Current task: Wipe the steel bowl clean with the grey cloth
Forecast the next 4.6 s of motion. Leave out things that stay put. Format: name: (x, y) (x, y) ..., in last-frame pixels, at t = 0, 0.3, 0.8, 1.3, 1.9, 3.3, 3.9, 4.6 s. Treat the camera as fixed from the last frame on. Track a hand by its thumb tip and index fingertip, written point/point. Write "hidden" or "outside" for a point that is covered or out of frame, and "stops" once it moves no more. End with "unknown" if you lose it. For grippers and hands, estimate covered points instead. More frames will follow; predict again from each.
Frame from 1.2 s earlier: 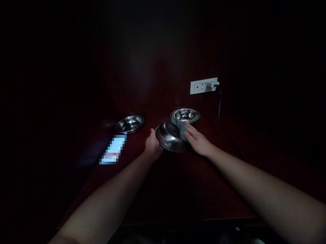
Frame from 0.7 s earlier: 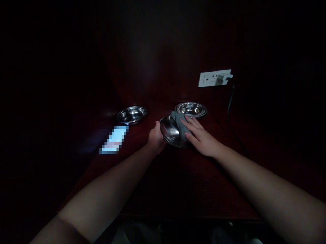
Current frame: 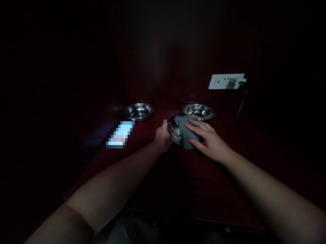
grey cloth: (187, 132) (188, 133) (189, 134) (191, 132) (192, 132) (194, 130) (194, 131) (193, 133)
left hand: (166, 120)/(176, 121) (166, 120)/(176, 121) (167, 121)/(175, 122) (172, 125)/(181, 123) (171, 121)/(178, 119) (177, 121)/(181, 118) (172, 121)/(176, 122) (171, 122)/(176, 122)
right hand: (189, 140)/(184, 125) (187, 143)/(185, 122) (188, 145)/(188, 121) (190, 144)/(190, 120) (189, 145)/(191, 119) (190, 142)/(195, 118) stops

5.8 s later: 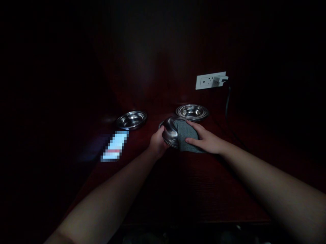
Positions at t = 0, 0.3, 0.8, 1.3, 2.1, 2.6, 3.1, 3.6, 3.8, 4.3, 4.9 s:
left hand: (165, 127)/(170, 125) (165, 127)/(170, 125) (164, 126)/(170, 126) (163, 126)/(169, 126) (164, 126)/(169, 125) (167, 132)/(172, 126) (167, 130)/(172, 127) (173, 129)/(177, 128) (184, 139)/(183, 132) (186, 142)/(185, 134) (188, 149)/(185, 134)
right hand: (185, 140)/(185, 120) (185, 140)/(185, 120) (186, 143)/(184, 121) (187, 147)/(185, 120) stops

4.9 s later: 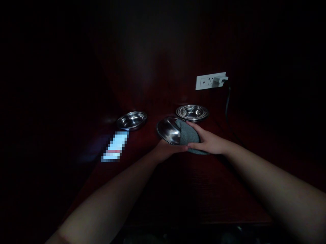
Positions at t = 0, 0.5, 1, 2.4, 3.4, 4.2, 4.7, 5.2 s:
left hand: (189, 149)/(185, 134) (183, 146)/(182, 139) (184, 146)/(184, 138) (183, 137)/(185, 133) (177, 130)/(180, 129) stops

